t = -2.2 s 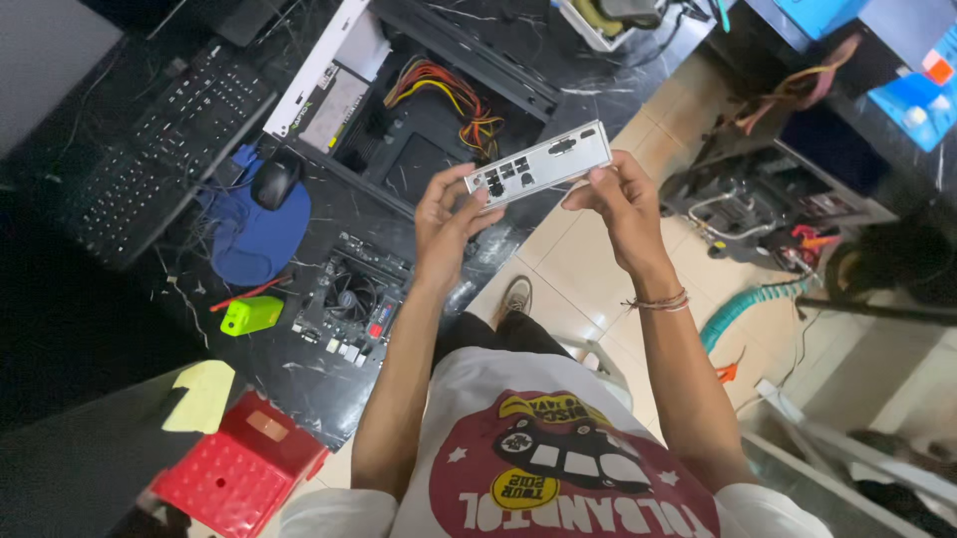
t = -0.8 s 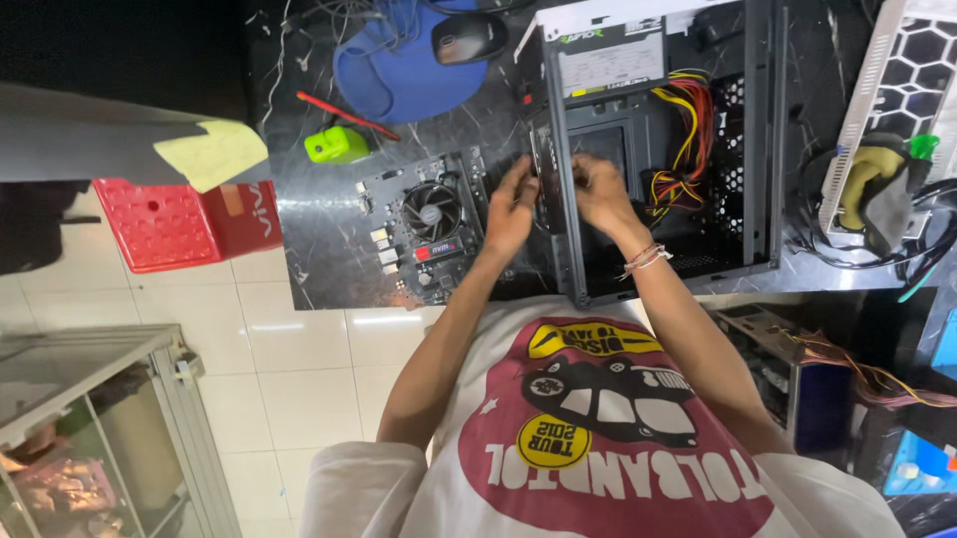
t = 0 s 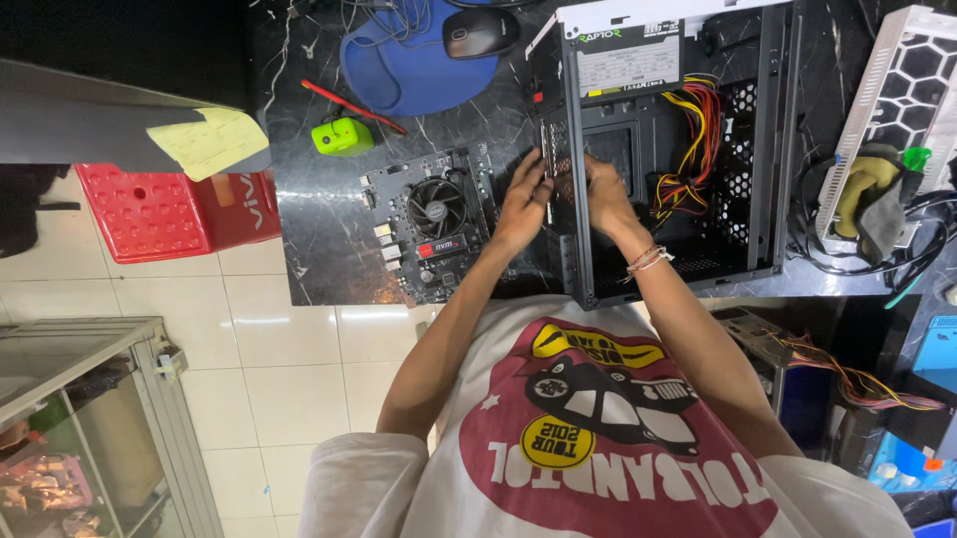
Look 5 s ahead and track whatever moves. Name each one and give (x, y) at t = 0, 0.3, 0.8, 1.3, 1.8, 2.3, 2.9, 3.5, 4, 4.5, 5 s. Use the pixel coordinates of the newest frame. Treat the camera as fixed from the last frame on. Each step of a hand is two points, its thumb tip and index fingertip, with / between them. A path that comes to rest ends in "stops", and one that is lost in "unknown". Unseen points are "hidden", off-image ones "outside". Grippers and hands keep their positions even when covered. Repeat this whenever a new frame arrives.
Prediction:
left hand: (558, 183)/(559, 157) (556, 185)/(553, 155) (553, 184)/(550, 149) (551, 179)/(546, 143) (551, 176)/(545, 137) (552, 175)/(548, 134) (553, 180)/(545, 133) (551, 178)/(549, 133) (553, 172)/(545, 124) (553, 168)/(547, 119) (551, 169)/(544, 139)
right hand: (557, 190)/(558, 188) (556, 192)/(556, 185) (549, 189)/(549, 179) (546, 174)/(549, 154) (540, 162)/(549, 146) (542, 168)/(542, 157) (541, 163)/(545, 154) (538, 166)/(548, 150) (544, 163)/(556, 156) (542, 176)/(545, 160) (541, 152)/(553, 137)

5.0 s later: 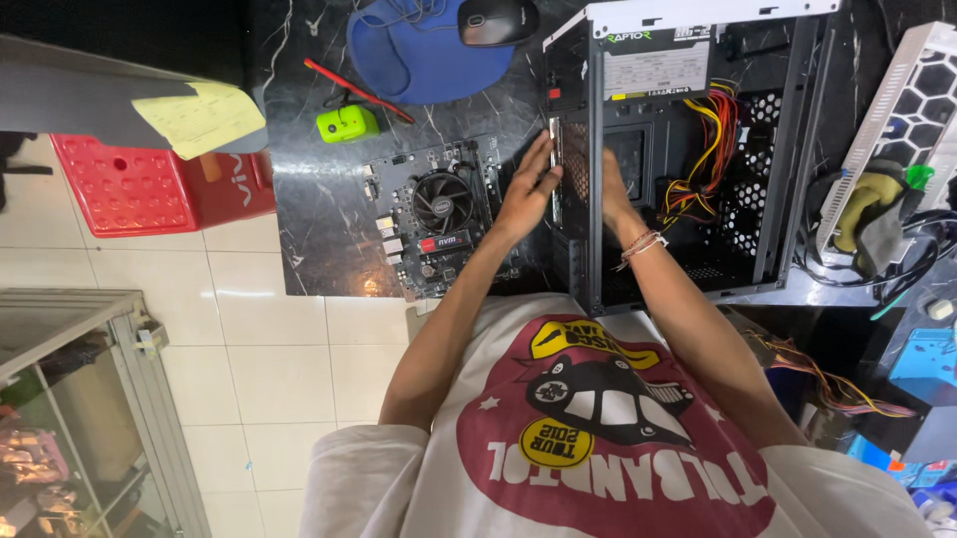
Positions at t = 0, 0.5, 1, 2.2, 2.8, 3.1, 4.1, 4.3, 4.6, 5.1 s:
left hand: (566, 173)/(560, 140) (565, 176)/(555, 128) (566, 166)/(556, 111) (564, 164)/(554, 120) (564, 152)/(555, 118) (569, 141)/(556, 115) (575, 141)/(558, 119) (572, 140)/(556, 120) (569, 176)/(553, 151) (572, 180)/(554, 153)
right hand: (555, 153)/(567, 136) (572, 145)/(573, 134) (567, 129)/(571, 116) (570, 127)/(560, 140) (556, 133)/(560, 148) (555, 132)/(556, 147) (562, 126)/(569, 141) (557, 129)/(564, 143) (560, 152)/(566, 164) (563, 161)/(567, 169)

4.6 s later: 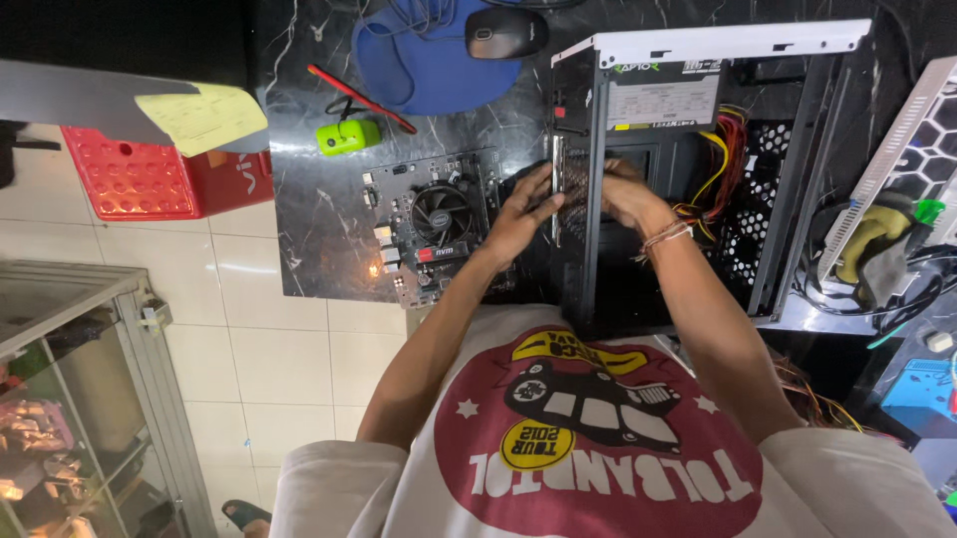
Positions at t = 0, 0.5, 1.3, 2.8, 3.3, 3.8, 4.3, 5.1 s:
left hand: (569, 202)/(556, 172) (572, 206)/(556, 175) (566, 230)/(556, 199) (559, 274)/(544, 237) (559, 273)/(542, 239) (558, 271)/(543, 234) (556, 267)/(549, 231) (549, 256)/(558, 225)
right hand: (563, 173)/(568, 184) (565, 182)/(569, 189) (563, 225)/(571, 232) (563, 234)/(565, 228) (573, 243)/(571, 237) (571, 262)/(573, 257) (567, 259)/(570, 255) (575, 228)/(576, 231)

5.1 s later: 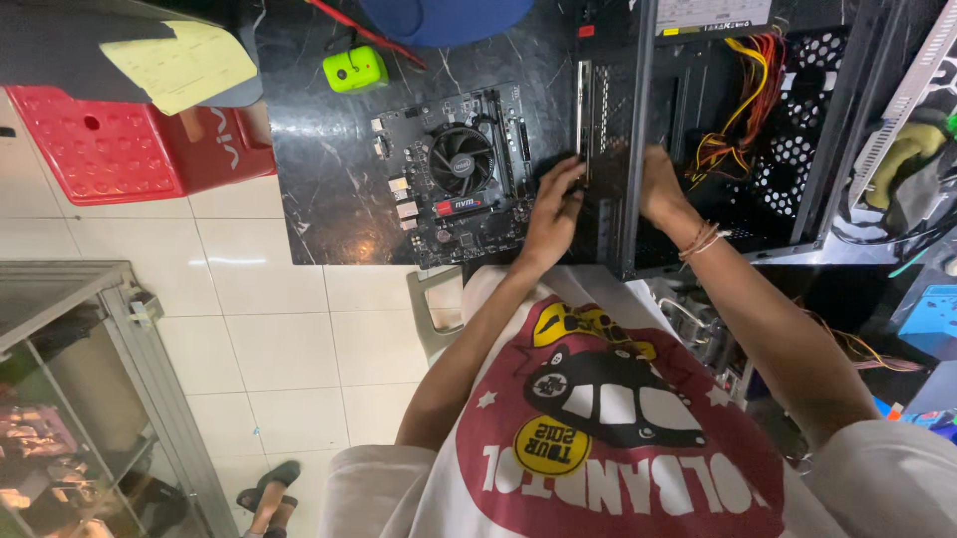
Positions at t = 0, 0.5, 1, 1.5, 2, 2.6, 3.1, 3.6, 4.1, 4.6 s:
silver metal I/O shield plate: (583, 123) (642, 124) (589, 124) (583, 121) stops
left hand: (581, 198)/(590, 162) (583, 164)/(593, 131) (576, 125)/(588, 91) (574, 128)/(588, 87) (575, 141)/(594, 89) (584, 111)/(588, 72) (587, 109)/(586, 80) (597, 93)/(582, 47) (598, 96)/(584, 48) (598, 97)/(582, 57)
right hand: (603, 167)/(601, 172) (648, 168)/(638, 163) (611, 168)/(601, 157) (594, 157)/(594, 155) (587, 130)/(591, 117) (597, 105)/(605, 91) (617, 88)/(581, 85) (607, 94)/(582, 82) (647, 59)/(579, 63) (637, 81)/(595, 80)

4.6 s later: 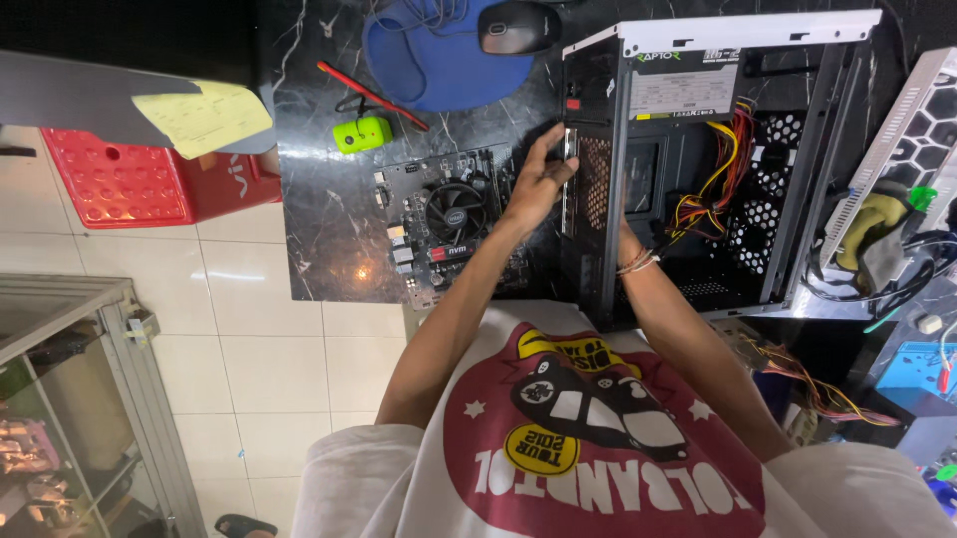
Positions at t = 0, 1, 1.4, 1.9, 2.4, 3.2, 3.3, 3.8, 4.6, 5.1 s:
left hand: (584, 160)/(572, 123) (585, 177)/(571, 147) (586, 189)/(571, 159) (584, 198)/(568, 169) (586, 229)/(571, 199) (584, 251)/(567, 221) (583, 251)/(567, 222) (577, 245)/(568, 223) (572, 259)/(565, 228) (570, 261)/(566, 229)
right hand: (622, 145)/(585, 139) (590, 168)/(581, 161) (601, 200)/(588, 187) (592, 213)/(584, 201) (601, 230)/(585, 225) (585, 218)/(580, 217) (587, 217)/(582, 215) (588, 204)/(584, 199) (588, 232)/(586, 222) (596, 217)/(595, 205)

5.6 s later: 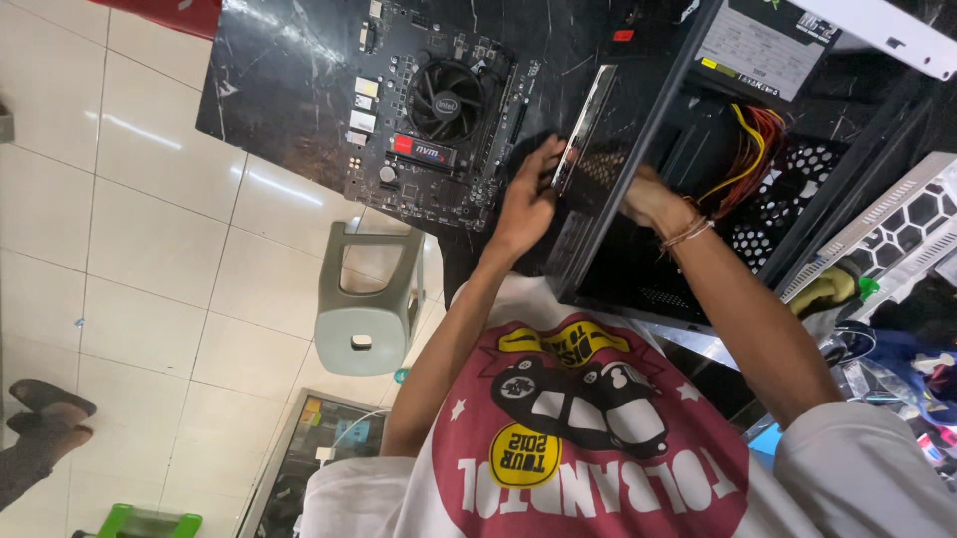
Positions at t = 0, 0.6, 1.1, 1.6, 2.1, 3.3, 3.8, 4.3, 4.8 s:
left hand: (557, 200)/(563, 136) (566, 185)/(573, 115) (570, 164)/(582, 97) (591, 138)/(597, 61) (594, 128)/(594, 55) (614, 95)/(594, 45) (590, 142)/(571, 91) (557, 214)/(562, 179) (557, 211)/(548, 166)
right hand: (581, 165)/(584, 154) (591, 154)/(593, 126) (588, 125)/(593, 115) (610, 101)/(604, 102) (627, 88)/(610, 98) (608, 96)/(591, 112) (611, 136)/(601, 143) (608, 187)/(601, 190) (595, 201)/(591, 199)

